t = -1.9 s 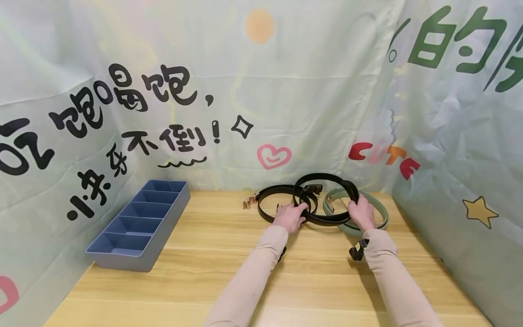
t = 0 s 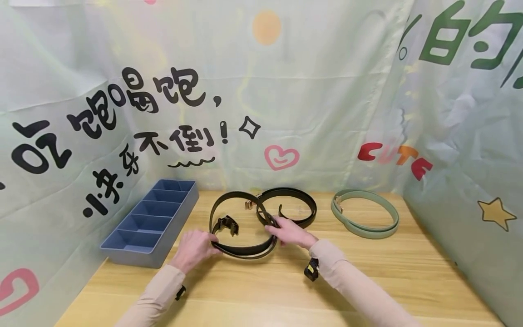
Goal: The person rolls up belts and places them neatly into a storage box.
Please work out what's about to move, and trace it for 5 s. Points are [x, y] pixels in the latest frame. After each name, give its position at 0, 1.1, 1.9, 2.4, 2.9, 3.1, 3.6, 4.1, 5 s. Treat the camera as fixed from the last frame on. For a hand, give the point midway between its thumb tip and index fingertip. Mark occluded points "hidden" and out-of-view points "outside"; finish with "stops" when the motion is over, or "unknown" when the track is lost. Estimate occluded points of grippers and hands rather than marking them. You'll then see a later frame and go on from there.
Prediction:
black belt with dark buckle: [243, 225] [242, 238] [243, 242] [240, 237] [239, 235] stops
left hand: [223, 251] [259, 248] [227, 217] [274, 239] [292, 264] [290, 263] [290, 257] stops
right hand: [269, 228] [282, 237] [301, 241] [296, 239] [300, 239] [300, 246] [298, 253] stops

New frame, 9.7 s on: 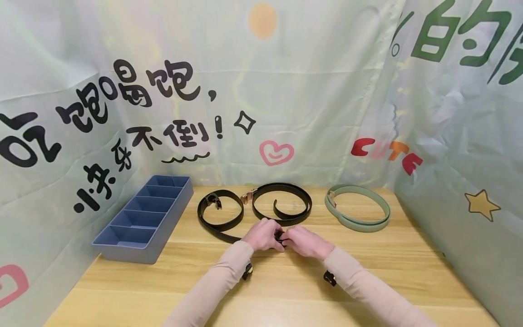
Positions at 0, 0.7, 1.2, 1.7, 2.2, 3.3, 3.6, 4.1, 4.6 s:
black belt with dark buckle: [236, 225] [238, 226] [239, 226] [240, 225] [242, 225] [245, 226] stops

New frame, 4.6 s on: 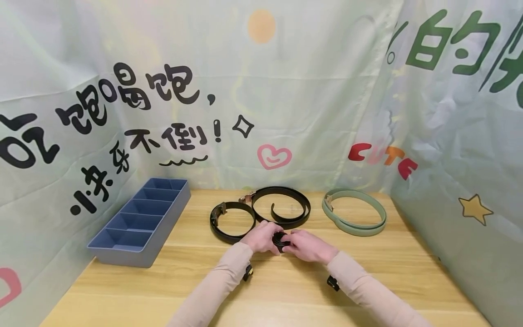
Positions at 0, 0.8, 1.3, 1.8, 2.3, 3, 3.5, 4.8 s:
left hand: [286, 246] [282, 246] [272, 232] [251, 223] [276, 233] [296, 241] [288, 249] [285, 244]
right hand: [286, 248] [283, 250] [288, 250] [304, 244] [302, 245] [299, 248] [292, 249] [290, 249]

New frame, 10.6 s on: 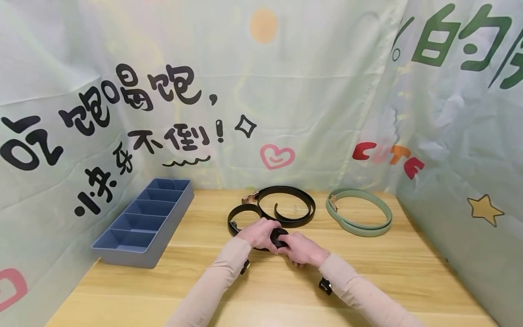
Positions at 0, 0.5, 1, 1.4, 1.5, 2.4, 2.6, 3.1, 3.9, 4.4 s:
left hand: [284, 243] [282, 243] [281, 243] [279, 241] [276, 239] [256, 224] [270, 228] [290, 239] [288, 242] [281, 246]
right hand: [282, 252] [282, 253] [283, 251] [286, 252] [287, 251] [296, 249] [296, 249] [291, 248] [288, 245] [285, 245]

